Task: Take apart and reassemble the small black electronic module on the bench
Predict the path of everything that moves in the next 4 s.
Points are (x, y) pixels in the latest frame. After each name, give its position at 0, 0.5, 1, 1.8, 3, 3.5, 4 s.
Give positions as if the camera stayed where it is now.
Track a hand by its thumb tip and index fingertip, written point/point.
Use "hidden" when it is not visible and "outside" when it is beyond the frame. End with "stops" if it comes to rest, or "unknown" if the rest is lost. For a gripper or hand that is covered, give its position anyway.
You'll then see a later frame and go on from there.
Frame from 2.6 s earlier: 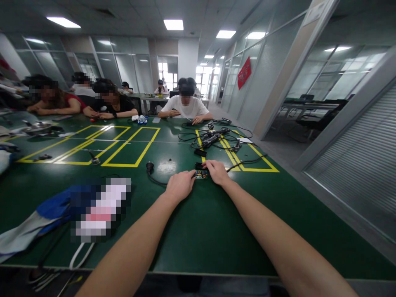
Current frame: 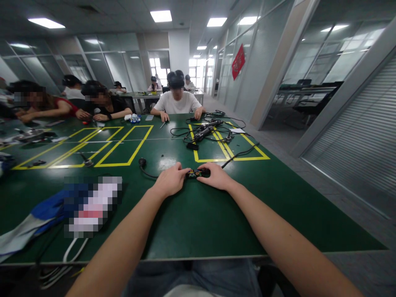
right hand: (196, 179)/(196, 171) (199, 176)/(195, 169) (203, 170)/(199, 170) (204, 173)/(202, 174) (204, 166)/(203, 164) (200, 167)/(201, 163) (201, 166)/(201, 160)

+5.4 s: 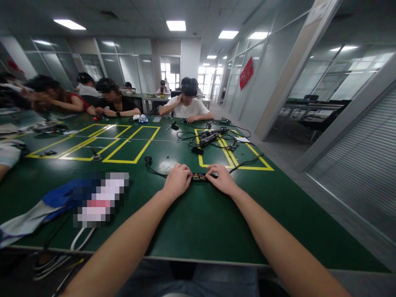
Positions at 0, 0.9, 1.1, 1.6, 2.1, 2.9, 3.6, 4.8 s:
left hand: (191, 175)/(192, 179) (192, 176)/(189, 168) (190, 175)/(185, 175) (173, 166)/(169, 168) (187, 171)/(186, 172) (189, 176)/(194, 175) stops

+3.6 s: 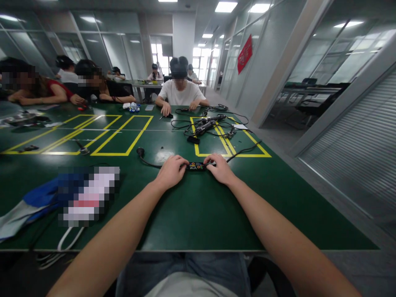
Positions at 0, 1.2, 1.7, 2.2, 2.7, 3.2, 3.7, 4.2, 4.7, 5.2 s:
left hand: (185, 166)/(190, 166) (187, 166)/(189, 167) (188, 165)/(188, 165) (188, 163)/(181, 169) (189, 163)/(181, 171) (189, 164)/(182, 168) (186, 161)/(181, 170) (189, 164)/(183, 169) (189, 163)/(185, 169) (190, 165)/(187, 169)
right hand: (207, 166)/(203, 166) (204, 165)/(204, 167) (204, 165)/(204, 166) (205, 162)/(208, 168) (204, 162)/(209, 168) (203, 162)/(208, 167) (204, 161)/(206, 156) (203, 162)/(202, 156) stops

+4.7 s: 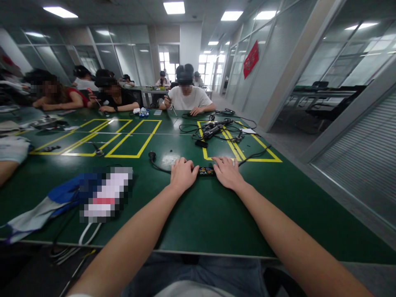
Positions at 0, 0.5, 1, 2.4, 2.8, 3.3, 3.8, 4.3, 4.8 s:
left hand: (197, 167)/(193, 172) (198, 168)/(195, 172) (195, 168)/(197, 170) (199, 171)/(201, 172) (200, 173)/(202, 171) stops
right hand: (214, 165)/(210, 160) (213, 166)/(209, 159) (213, 166)/(211, 168) (209, 172)/(205, 171) stops

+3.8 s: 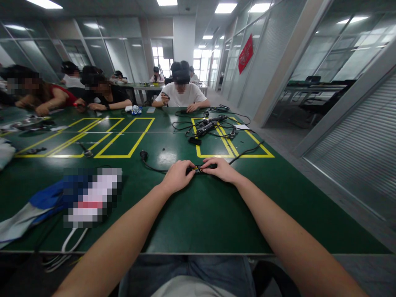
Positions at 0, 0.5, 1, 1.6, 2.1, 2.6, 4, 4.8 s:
black casing cover with white label: (195, 141) (195, 141) (195, 141) (195, 141) (195, 141) (195, 141) (195, 143) (201, 163)
left hand: (194, 171)/(195, 170) (195, 172)/(194, 170) (193, 173)/(193, 170) (194, 173)/(194, 170) (194, 173)/(194, 170) (195, 173)/(194, 170) (198, 175)/(197, 171) (196, 168)/(200, 156)
right hand: (202, 171)/(199, 168) (201, 171)/(198, 168) (200, 170)/(198, 167) (203, 170)/(198, 168) (202, 170)/(199, 169) (202, 170)/(199, 170) (196, 150)/(197, 146) (205, 157)/(206, 163)

